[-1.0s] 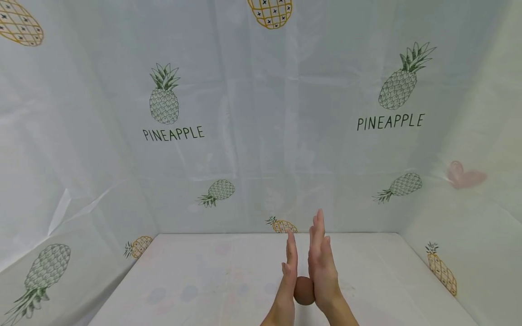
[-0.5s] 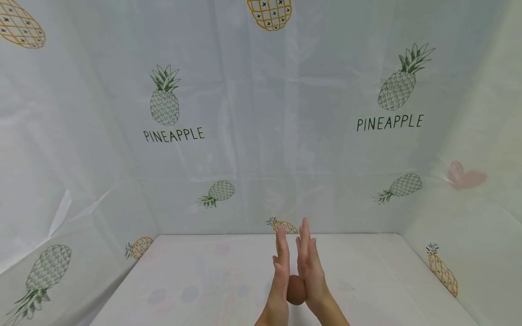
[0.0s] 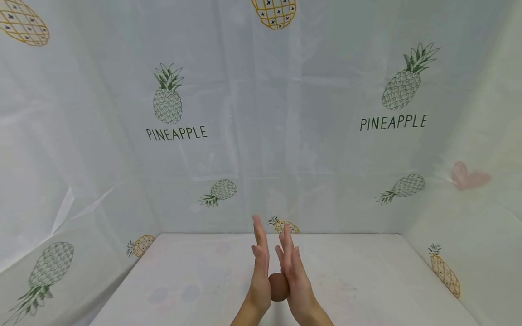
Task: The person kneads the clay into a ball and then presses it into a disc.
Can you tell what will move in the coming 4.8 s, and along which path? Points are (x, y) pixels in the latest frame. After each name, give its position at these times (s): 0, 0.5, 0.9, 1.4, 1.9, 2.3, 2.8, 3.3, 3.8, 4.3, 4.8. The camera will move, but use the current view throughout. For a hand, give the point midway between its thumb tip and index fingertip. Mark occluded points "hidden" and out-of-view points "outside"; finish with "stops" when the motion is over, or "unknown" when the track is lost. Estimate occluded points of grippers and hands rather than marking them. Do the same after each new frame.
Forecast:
brown clay ball: (279, 287) (290, 286) (304, 289) (304, 289) (283, 287) (276, 285) (289, 285) (309, 289) (303, 287) (275, 285) (276, 284)
left hand: (257, 233) (274, 240) (292, 250) (290, 250) (263, 235) (253, 232) (274, 240) (298, 254) (289, 249) (253, 233) (257, 234)
right hand: (293, 238) (310, 231) (326, 226) (322, 227) (296, 237) (293, 238) (310, 232) (334, 224) (322, 228) (287, 241) (292, 239)

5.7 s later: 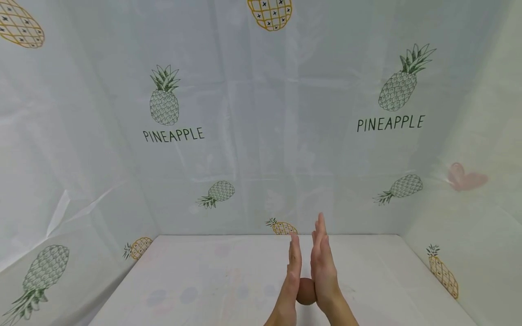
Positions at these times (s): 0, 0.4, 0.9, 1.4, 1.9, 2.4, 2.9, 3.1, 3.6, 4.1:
brown clay ball: (306, 292) (292, 290) (272, 288) (269, 285) (290, 287) (296, 290) (272, 290) (267, 289) (280, 287) (294, 290)
left hand: (297, 257) (278, 248) (252, 235) (247, 233) (278, 246) (281, 250) (252, 236) (247, 234) (265, 240) (281, 249)
right hand: (326, 226) (305, 234) (286, 242) (286, 241) (309, 233) (313, 232) (287, 241) (284, 243) (297, 238) (312, 231)

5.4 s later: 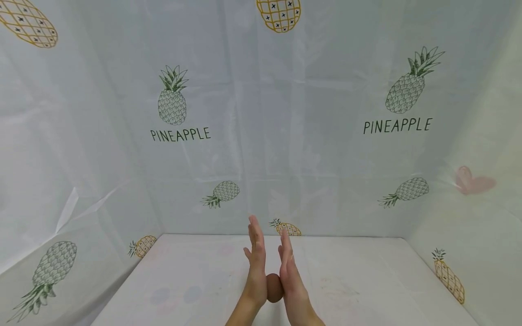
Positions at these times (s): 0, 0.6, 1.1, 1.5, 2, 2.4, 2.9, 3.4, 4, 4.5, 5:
brown clay ball: (274, 287) (298, 290) (313, 294) (301, 292) (278, 290) (284, 288) (299, 291) (272, 292) (273, 287) (293, 290) (291, 291)
left hand: (255, 234) (288, 248) (304, 258) (291, 254) (259, 237) (269, 239) (289, 250) (253, 235) (256, 233) (282, 244) (279, 245)
right hand: (291, 244) (318, 234) (335, 227) (314, 234) (291, 243) (301, 238) (313, 233) (282, 248) (289, 244) (309, 236) (304, 238)

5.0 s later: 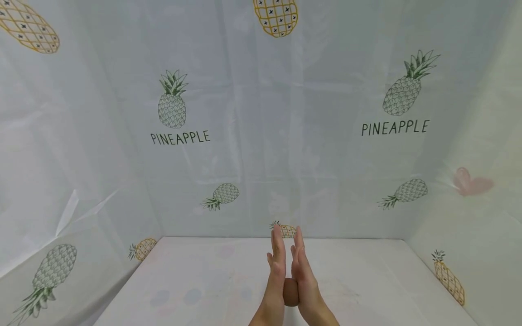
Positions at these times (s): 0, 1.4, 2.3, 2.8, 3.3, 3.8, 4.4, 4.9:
brown clay ball: (290, 292) (297, 292) (291, 291) (299, 293) (287, 291) (294, 290) (268, 280) hidden
left hand: (278, 247) (286, 251) (278, 246) (287, 253) (273, 244) (283, 246) (268, 240) (255, 261)
right hand: (303, 239) (308, 237) (310, 237) (315, 234) (305, 240) (316, 237) (307, 240) (310, 267)

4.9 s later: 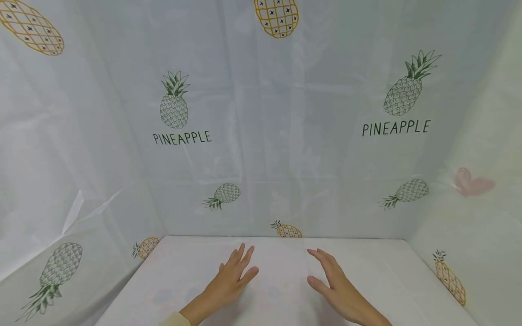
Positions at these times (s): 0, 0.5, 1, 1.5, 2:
left hand: (256, 260) (250, 279) (250, 280) (252, 278) (251, 275)
right hand: (310, 266) (306, 282) (301, 287) (300, 292) (314, 281)

